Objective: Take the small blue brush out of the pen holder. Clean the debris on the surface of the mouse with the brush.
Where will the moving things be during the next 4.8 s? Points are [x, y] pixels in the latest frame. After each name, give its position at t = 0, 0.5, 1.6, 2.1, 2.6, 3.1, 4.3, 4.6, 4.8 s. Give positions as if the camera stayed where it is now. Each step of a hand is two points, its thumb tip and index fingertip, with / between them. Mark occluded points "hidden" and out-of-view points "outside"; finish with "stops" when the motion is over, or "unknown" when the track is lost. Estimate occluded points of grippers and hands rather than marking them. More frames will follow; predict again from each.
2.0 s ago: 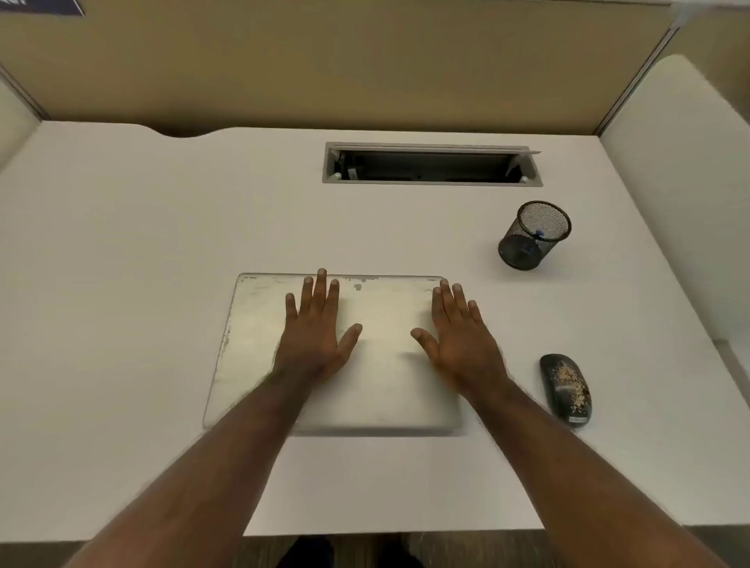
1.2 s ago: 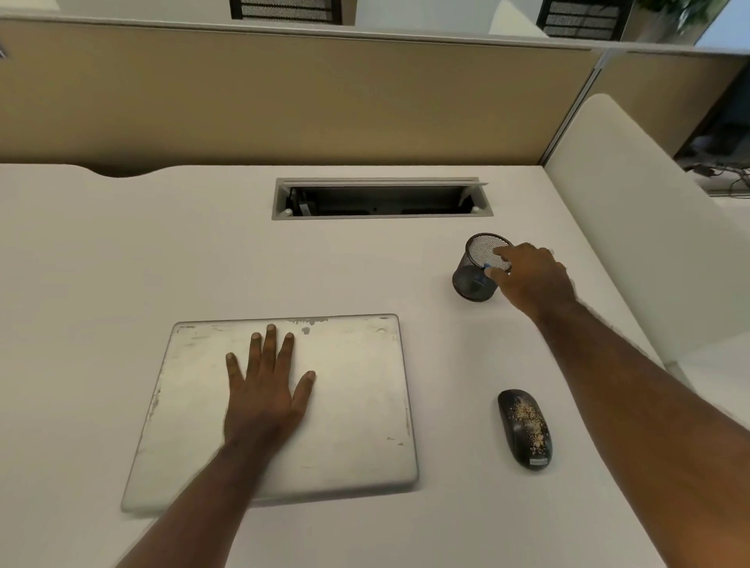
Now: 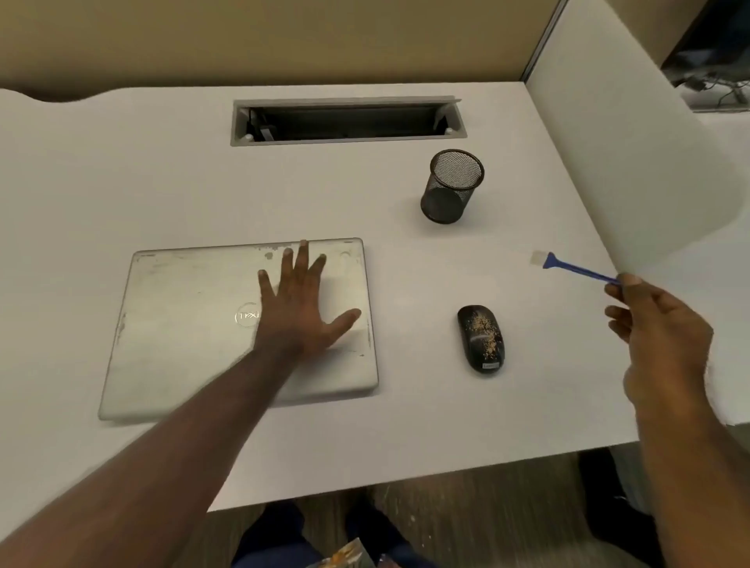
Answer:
small blue brush: [578, 271] [571, 336] [580, 345] [580, 398] [571, 512] outside outside outside outside
black wireless mouse: [482, 338] [482, 338] [480, 342] [465, 393] [459, 472] [493, 555] outside outside outside
left hand: [355, 309]/[318, 255] [487, 380]/[456, 296] [492, 384]/[461, 304] [477, 449]/[448, 341] [469, 555]/[443, 402] outside/[479, 464] outside/[551, 523] outside/[554, 521] outside/[569, 528]
right hand: [630, 274]/[619, 278] [615, 352]/[602, 350] [625, 360]/[613, 355] [632, 421]/[620, 411] [637, 550]/[621, 529] outside outside outside outside

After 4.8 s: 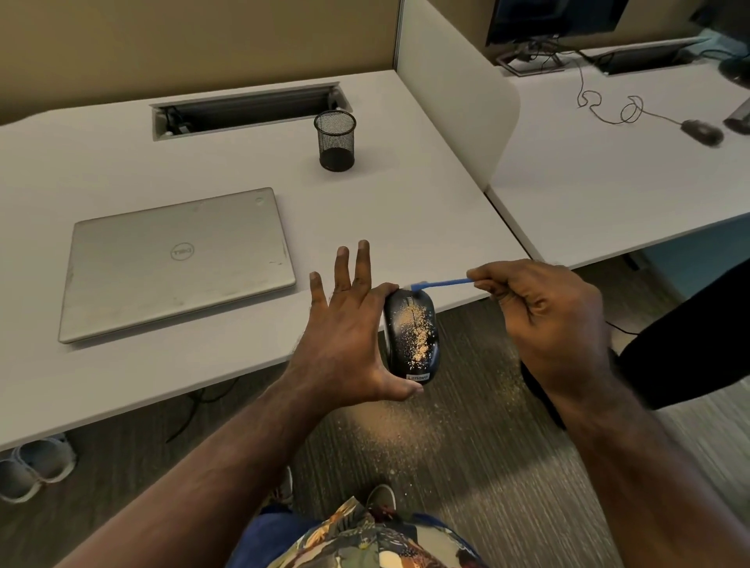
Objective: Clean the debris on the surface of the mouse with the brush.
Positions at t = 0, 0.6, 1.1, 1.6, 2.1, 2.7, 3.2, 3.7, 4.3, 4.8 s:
small blue brush: [443, 283] [452, 290] [449, 285] [463, 279] [461, 278] [470, 274] [471, 290] [475, 297] [461, 315] [478, 314]
black wireless mouse: [412, 335] [409, 333] [412, 329] [410, 320] [410, 313] [409, 309] [408, 305] [406, 305] [406, 297] [406, 296]
left hand: [424, 390]/[397, 279] [422, 386]/[394, 278] [427, 380]/[397, 275] [425, 372]/[395, 267] [427, 365]/[394, 261] [428, 360]/[392, 258] [428, 356]/[387, 255] [427, 355]/[387, 255] [427, 347]/[385, 251] [429, 345]/[386, 251]
right hand: [489, 282]/[476, 266] [502, 279]/[490, 267] [500, 279]/[487, 265] [515, 271]/[503, 259] [511, 273]/[499, 259] [521, 267]/[513, 257] [520, 286]/[510, 274] [526, 290]/[518, 282] [512, 316]/[511, 297] [529, 318]/[524, 300]

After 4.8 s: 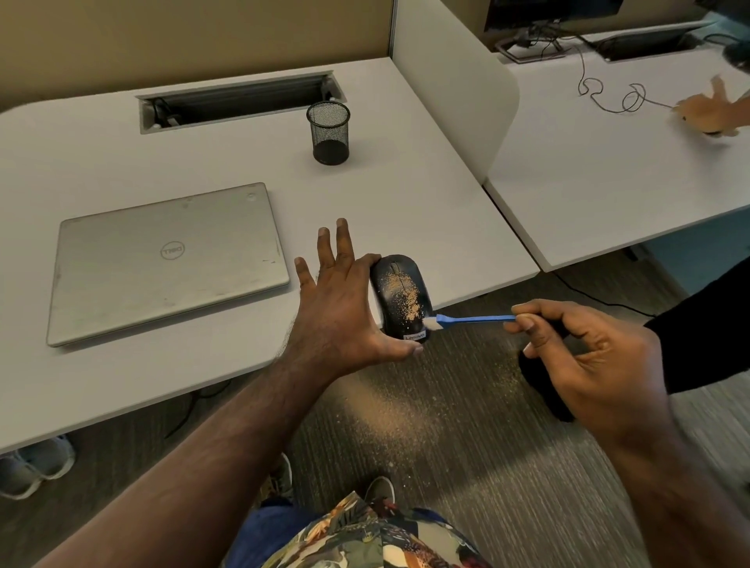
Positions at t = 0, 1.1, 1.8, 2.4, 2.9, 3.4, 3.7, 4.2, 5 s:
small blue brush: [473, 319] [475, 316] [475, 325] [466, 325] [471, 308] [473, 322] [471, 329] [479, 316] [447, 282]
black wireless mouse: [401, 299] [403, 298] [402, 297] [404, 300] [408, 300] [405, 298] [405, 300] [404, 306] [413, 327]
left hand: [424, 350]/[380, 251] [424, 350]/[383, 252] [424, 347]/[379, 250] [424, 350]/[381, 252] [427, 350]/[384, 253] [425, 349]/[382, 251] [424, 350]/[381, 252] [423, 359]/[383, 257] [427, 380]/[395, 273]
right hand: [526, 323]/[522, 305] [540, 320]/[523, 304] [530, 324]/[522, 311] [515, 336]/[512, 319] [523, 326]/[513, 309] [535, 329]/[516, 313] [527, 332]/[516, 318] [538, 316]/[528, 305] [505, 272]/[486, 257]

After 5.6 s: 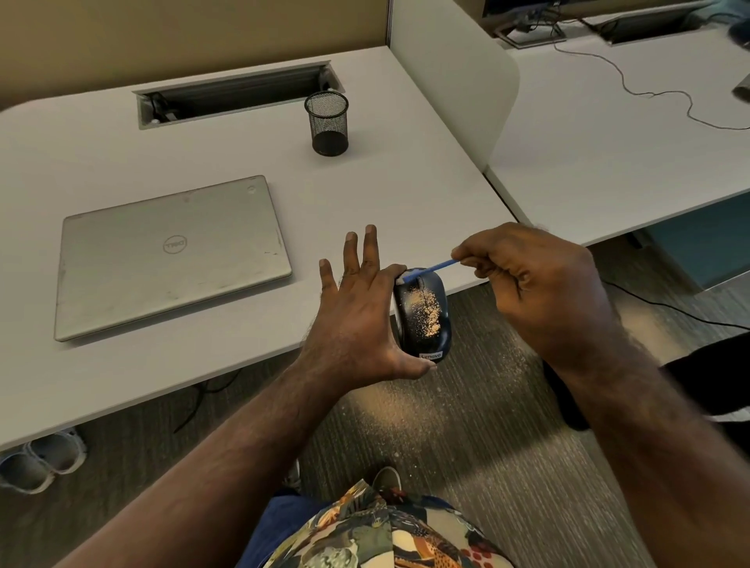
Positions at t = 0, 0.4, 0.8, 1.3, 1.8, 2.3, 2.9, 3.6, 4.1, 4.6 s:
small blue brush: [430, 269] [435, 273] [461, 267] [459, 265] [466, 266] [467, 270] [475, 272] [478, 283] [474, 279] [470, 270]
right hand: [483, 256]/[459, 245] [494, 255]/[467, 243] [520, 252]/[498, 238] [516, 256]/[498, 239] [526, 254]/[511, 238] [523, 261]/[510, 247] [533, 265]/[521, 249] [538, 268]/[523, 258] [535, 274]/[521, 260] [536, 271]/[519, 252]

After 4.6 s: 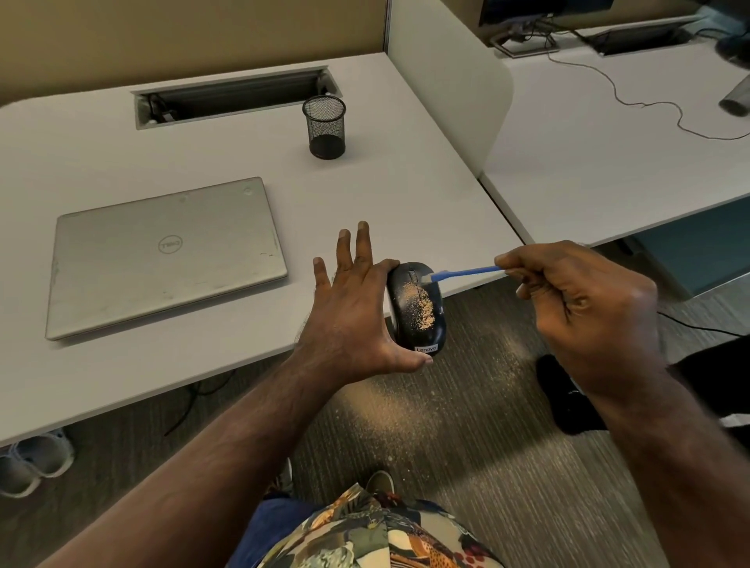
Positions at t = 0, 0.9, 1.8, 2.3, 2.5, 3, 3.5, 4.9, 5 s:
small blue brush: [463, 272] [463, 280] [469, 296] [474, 294] [445, 316] [466, 303] [477, 275] [422, 316] [427, 313]
black wireless mouse: [416, 308] [414, 303] [407, 299] [403, 295] stops
left hand: [433, 361]/[397, 257] [432, 355]/[394, 252] [427, 351]/[387, 250] [424, 346]/[382, 246] [426, 346]/[384, 246] [426, 345]/[384, 246] [428, 346]/[387, 246] [425, 340]/[383, 244] [425, 341]/[381, 243]
right hand: [527, 274]/[511, 255] [525, 280]/[504, 262] [526, 287]/[510, 273] [529, 284]/[523, 273] [496, 309]/[489, 292] [512, 301]/[509, 283] [525, 286]/[523, 269] [468, 331]/[459, 305] [471, 326]/[462, 301]

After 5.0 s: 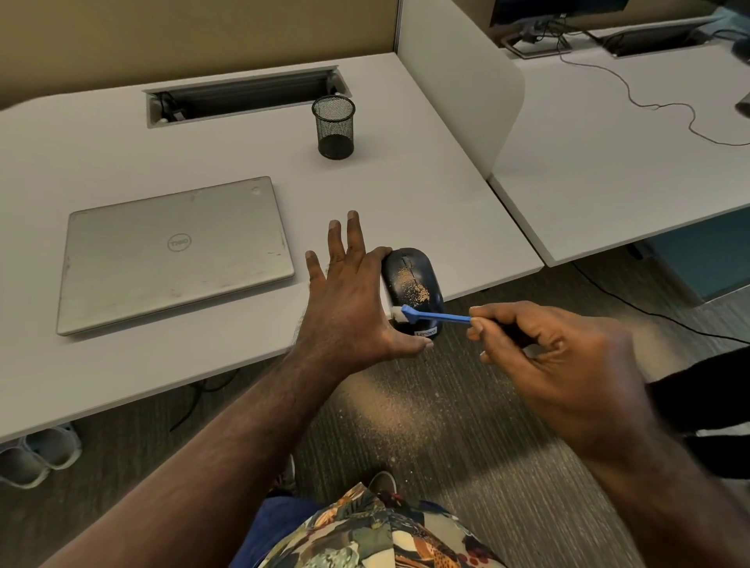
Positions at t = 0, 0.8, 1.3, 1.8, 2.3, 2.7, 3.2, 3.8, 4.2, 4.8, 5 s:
small blue brush: [436, 316] [443, 325] [496, 285] [454, 285] [458, 285] [454, 283] [452, 279] [448, 297] [464, 277] [473, 281] [462, 306]
right hand: [481, 331]/[471, 305] [492, 340]/[481, 311] [546, 300]/[544, 273] [524, 299]/[501, 276] [526, 294]/[503, 275] [525, 286]/[499, 270] [518, 285]/[496, 269] [513, 301]/[490, 284] [531, 286]/[512, 269] [539, 293]/[523, 276] [526, 313]/[507, 297]

